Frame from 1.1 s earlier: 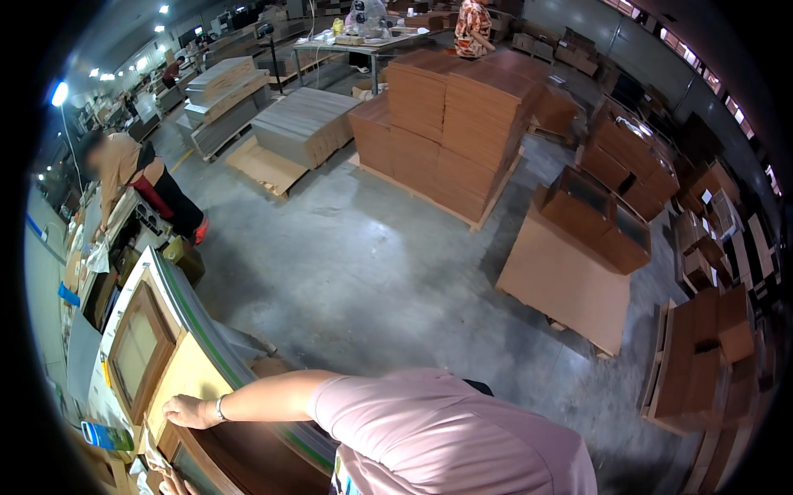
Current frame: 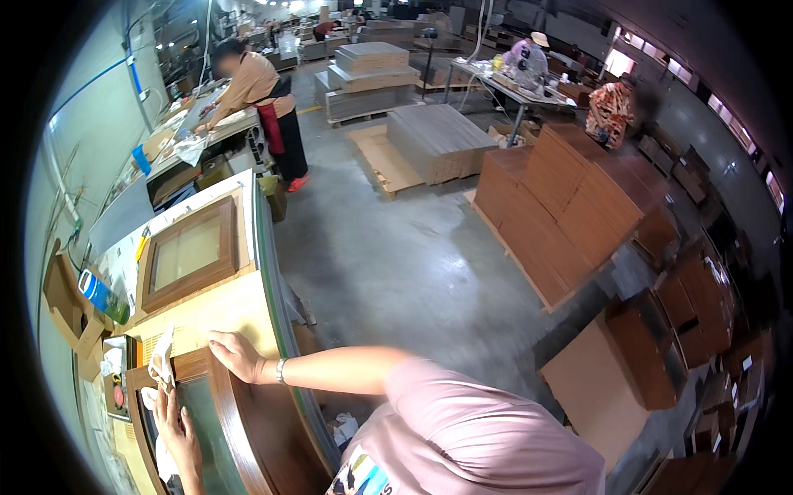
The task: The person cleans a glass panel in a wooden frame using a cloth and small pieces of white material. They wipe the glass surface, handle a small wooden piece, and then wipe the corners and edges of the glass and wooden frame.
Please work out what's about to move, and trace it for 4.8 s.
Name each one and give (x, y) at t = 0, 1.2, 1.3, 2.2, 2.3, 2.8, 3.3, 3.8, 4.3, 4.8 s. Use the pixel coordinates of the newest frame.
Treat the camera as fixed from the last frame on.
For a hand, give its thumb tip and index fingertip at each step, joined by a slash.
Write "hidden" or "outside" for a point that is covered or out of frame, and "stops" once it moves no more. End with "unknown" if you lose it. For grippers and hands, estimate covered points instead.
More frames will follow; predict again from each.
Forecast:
white cloth: (161, 369) (151, 370) (179, 362) (133, 405) (143, 387) (158, 387) hidden hidden outside (200, 414)
large wooden cabinet with glass panel door: (211, 433) (212, 441) (214, 440) (219, 450) (219, 454) (213, 460) (222, 469) (221, 473) (216, 462) (223, 456)
left hand: (179, 412)/(170, 392) (167, 408)/(153, 388) (179, 415)/(161, 387) (154, 424)/(144, 409) (169, 407)/(167, 400) (177, 400)/(161, 384) unknown
right hand: (212, 343)/(211, 346) (222, 365)/(208, 358) (222, 361)/(206, 352) (234, 346)/(216, 342) (235, 340)/(217, 337) (234, 333)/(216, 330) (205, 331)/(197, 329) (168, 351)/(172, 344) (164, 358)/(166, 353) (164, 365)/(165, 357)

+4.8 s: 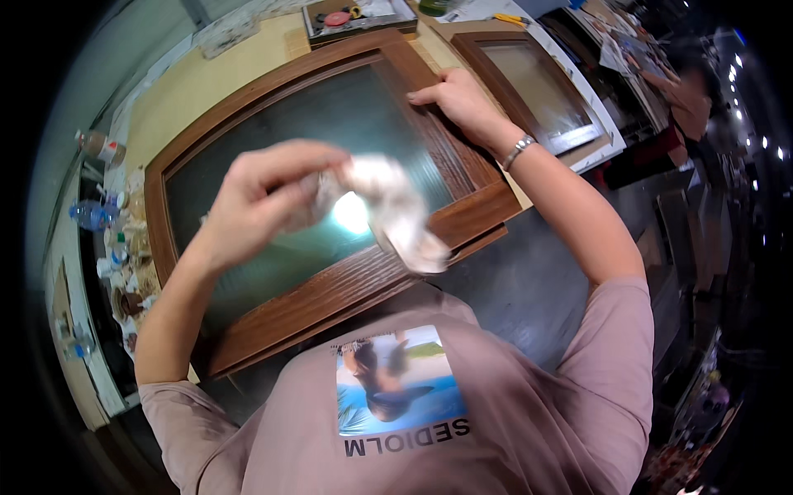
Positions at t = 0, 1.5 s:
white cloth: (378, 202) (337, 202)
large wooden cabinet with glass panel door: (310, 198) (299, 171)
left hand: (321, 216)/(354, 189) (331, 229)/(342, 208)
right hand: (410, 96)/(419, 94) (478, 217)/(475, 146)

